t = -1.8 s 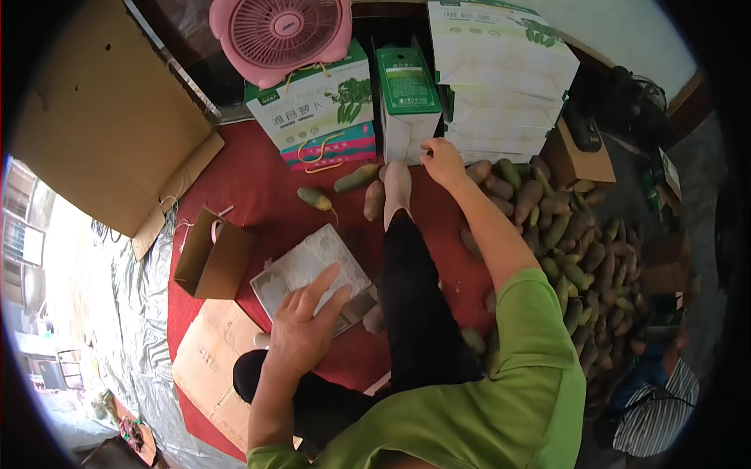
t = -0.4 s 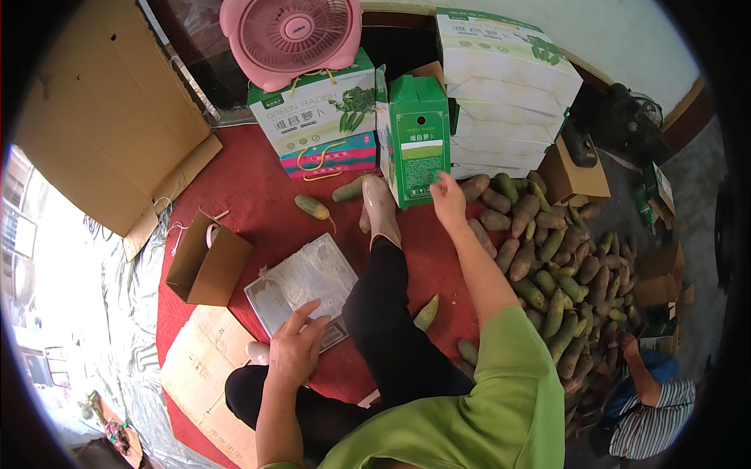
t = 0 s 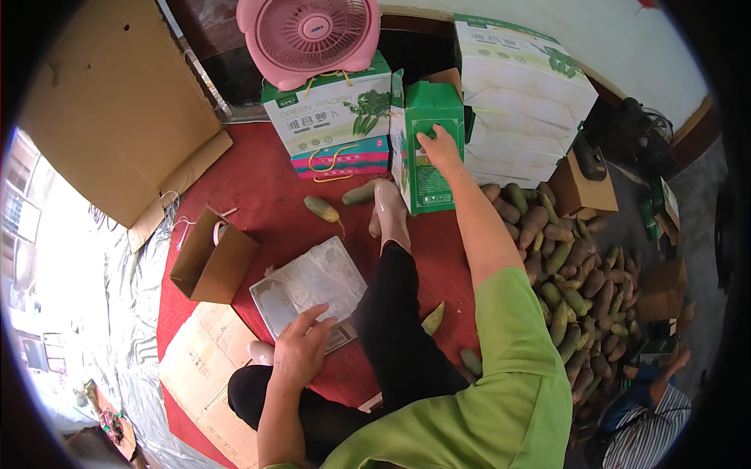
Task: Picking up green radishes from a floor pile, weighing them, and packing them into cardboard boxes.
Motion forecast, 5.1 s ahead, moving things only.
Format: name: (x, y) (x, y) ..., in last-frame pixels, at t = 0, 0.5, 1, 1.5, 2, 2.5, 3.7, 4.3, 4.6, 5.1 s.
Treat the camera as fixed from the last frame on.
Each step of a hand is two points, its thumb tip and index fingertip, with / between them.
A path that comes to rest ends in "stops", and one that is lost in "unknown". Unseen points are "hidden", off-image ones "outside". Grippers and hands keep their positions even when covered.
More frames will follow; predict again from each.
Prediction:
green and white cardboard gift box: (429, 147) (443, 163) (450, 166) (266, 252) (282, 288) (292, 295) (301, 279) (295, 291) (289, 292) (291, 284)
green radish with a pointed root: hidden hidden hidden hidden hidden hidden (466, 357) (486, 313) (475, 222) (279, 287)
left hand: (326, 334)/(331, 322) (320, 332)/(326, 323) (301, 327)/(301, 311) (242, 326)/(198, 308) (259, 339)/(256, 337) (272, 338)/(268, 329) (267, 338)/(260, 333) (275, 340)/(275, 337) stops
right hand: (419, 134)/(432, 126) (439, 174)/(451, 169) (538, 163)/(529, 168) (397, 176)/(382, 182) (366, 225)/(361, 234) (467, 213)/(463, 212) (463, 368)/(470, 347) (488, 310)/(500, 296) (502, 229)/(531, 194) (271, 290)/(259, 253)

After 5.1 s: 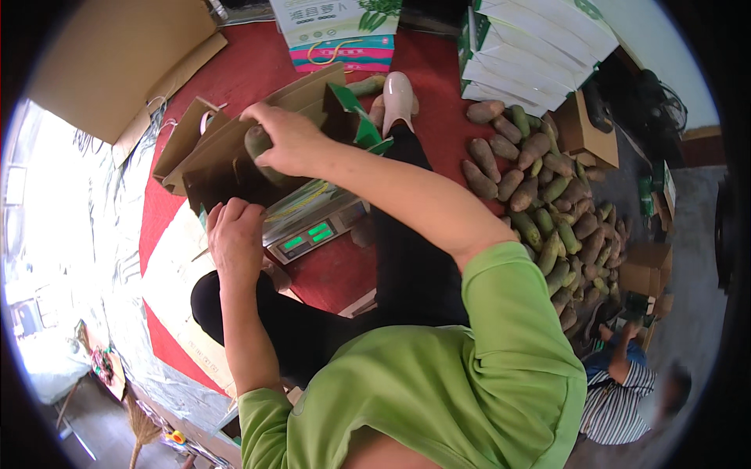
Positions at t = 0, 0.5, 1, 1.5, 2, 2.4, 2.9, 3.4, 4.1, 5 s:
green and white cardboard gift box: (279, 152) (287, 156) (292, 162) (276, 157) (278, 167) (277, 166) (278, 163) (280, 151) (292, 164) (292, 164)
long green radish: (555, 279) (555, 279) (555, 279) (551, 275) (539, 267) (477, 131) (248, 173) hidden hidden hidden
tapered yellow-green radish: (548, 253) (548, 253) (548, 253) (548, 253) (548, 253) (548, 253) (548, 253) (548, 253) (538, 297) (525, 288)
left hand: (256, 217)/(260, 212) (251, 217)/(252, 209) (244, 215)/(245, 210) (247, 223)/(247, 215) (264, 221)/(266, 217) (266, 222)/(269, 215) (272, 221)/(275, 215) (251, 217)/(251, 199) outside (383, 333)/(390, 315)
right hand: (257, 159)/(248, 119) (433, 143)/(433, 133) (508, 283)/(511, 284) (534, 284)/(537, 298) (538, 271)/(532, 267) (508, 172)/(498, 155) (285, 160)/(289, 140) (388, 112)/(386, 102) (520, 294)/(521, 291) (515, 287)/(512, 293)

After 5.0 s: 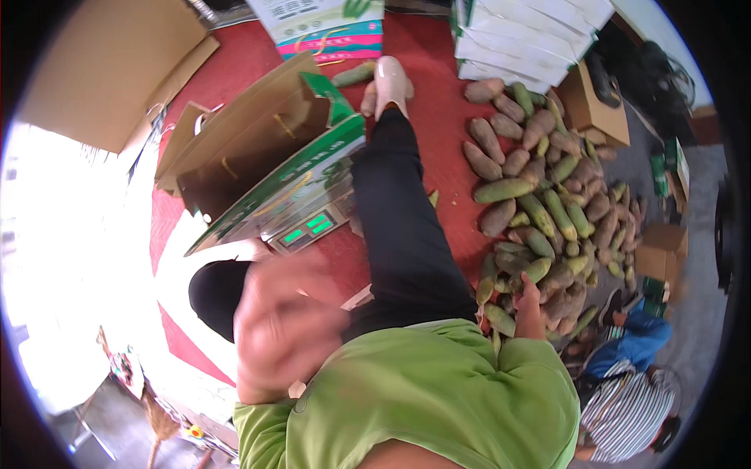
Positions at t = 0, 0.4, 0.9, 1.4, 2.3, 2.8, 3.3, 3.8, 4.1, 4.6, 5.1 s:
green and white cardboard gift box: (270, 158) (261, 160) (257, 169) (261, 163) (278, 157) (266, 152) (269, 157) (259, 159) (266, 155) (273, 159) (275, 158)
tapered yellow-green radish: (534, 272) (506, 203) (338, 118) hidden hidden hidden hidden hidden hidden hidden hidden
green radish with a yellowish end: (486, 279) (486, 279) (486, 279) (486, 278) (485, 275) (485, 275) (440, 110) (229, 177) hidden hidden hidden
left hand: (340, 330)/(341, 311) (244, 231)/(243, 209) (252, 232)/(253, 215) (242, 226)/(244, 210) (237, 209)/(231, 197) (245, 217)/(245, 207) (244, 217)/(249, 207) (242, 223)/(246, 209) (238, 218)/(243, 206) (234, 212)/(233, 203) (230, 211)/(224, 204)
right hand: (524, 271)/(522, 277) (504, 228)/(504, 225) (366, 135)/(344, 90) (287, 140)/(275, 114) (478, 280)/(492, 283) (486, 281)/(487, 282) (482, 155)/(482, 112) (244, 165)/(239, 150) (288, 122)/(277, 90) (486, 261)/(490, 258) (478, 278)/(482, 273)

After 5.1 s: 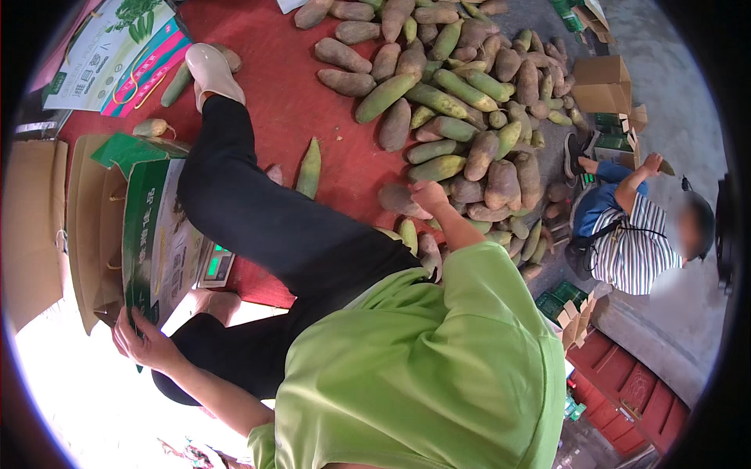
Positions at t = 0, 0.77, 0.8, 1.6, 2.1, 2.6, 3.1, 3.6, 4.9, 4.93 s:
green and white cardboard gift box: (135, 234) (132, 242) (132, 240) (135, 239) (115, 248) (113, 262) (114, 267) (129, 238) (114, 252) (114, 257)
stout dirt-brown radish: (481, 155) (471, 155) (470, 156) (374, 178) (380, 176) (168, 101) hidden hidden (123, 287) (123, 287)
dusty green radish with a yellow tip: (438, 168) (438, 168) (438, 168) (438, 168) (438, 168) (438, 168) hidden hidden (392, 142) (385, 139)
left hand: (131, 315)/(123, 313) (130, 320)/(123, 318) (130, 319)/(123, 318) (132, 316)/(125, 313) (150, 321)/(141, 310) (157, 322)/(142, 310) (150, 323)/(136, 308) (140, 318)/(127, 306) (157, 318)/(142, 310) (160, 317)/(143, 310)
right hand: (409, 195)/(412, 187) (460, 161)/(461, 170) (457, 164)/(459, 173) (387, 197)/(400, 177) (391, 175)/(398, 171) (212, 92)/(213, 51) (104, 267)/(87, 235) (385, 149)/(387, 139) (405, 120)/(404, 122) (403, 117)/(401, 118)

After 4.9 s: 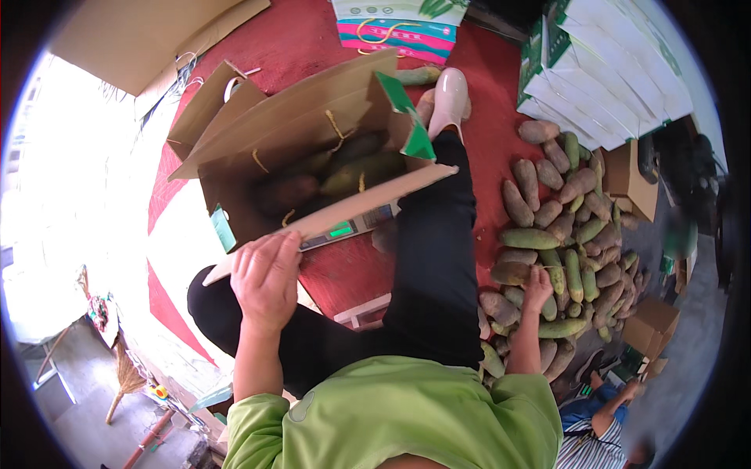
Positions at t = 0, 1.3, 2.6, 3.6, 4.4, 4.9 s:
green and white cardboard gift box: (312, 162) (336, 148) (506, 271) (370, 161) (317, 157) (300, 172)
dusty green radish with a yellow tip: (514, 273) hidden hidden hidden (355, 150) (355, 150)
plump light green radish: (529, 238) (529, 238) (529, 238) (528, 244) (534, 227) (462, 119)
left hand: (297, 253)/(294, 235) (281, 253)/(283, 228) outside (259, 229)/(256, 202) (283, 249)/(280, 232) (289, 251)/(284, 231)
right hand: (534, 268)/(530, 266) (269, 187)/(275, 159) (485, 283)/(484, 281) (544, 243)/(555, 246) (548, 236)/(562, 229) (529, 154)/(557, 97)

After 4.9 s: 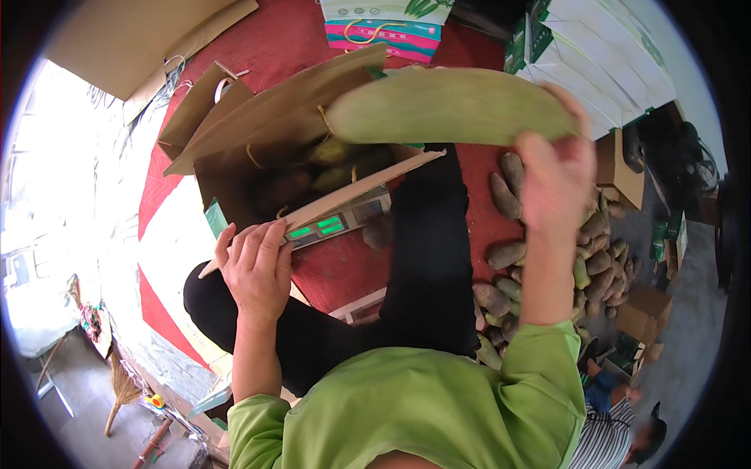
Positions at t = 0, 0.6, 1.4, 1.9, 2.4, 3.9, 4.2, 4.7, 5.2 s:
green and white cardboard gift box: (299, 158) (346, 157) (345, 157) (337, 148) (344, 153) (321, 165) (325, 159) (358, 156) (355, 156)
slender pointed green radish: (454, 236) (454, 236) (454, 236) (439, 241) (450, 252) hidden hidden (471, 239) (471, 239)
left hand: (285, 241)/(281, 222) (269, 229)/(266, 209) (256, 223)/(251, 206) (248, 228)/(241, 213) (253, 225)/(247, 211) (267, 242)/(265, 221) (274, 243)/(276, 223) (264, 240)/(264, 221) (257, 241)/(255, 220)
right hand: (517, 136)/(541, 84) (474, 233)/(477, 225) (442, 268)/(447, 264) (417, 242)/(415, 238) (442, 273)/(451, 259) (470, 270)/(476, 263) (474, 269)/(477, 264) (469, 266)/(469, 269) (454, 272)/(453, 279)

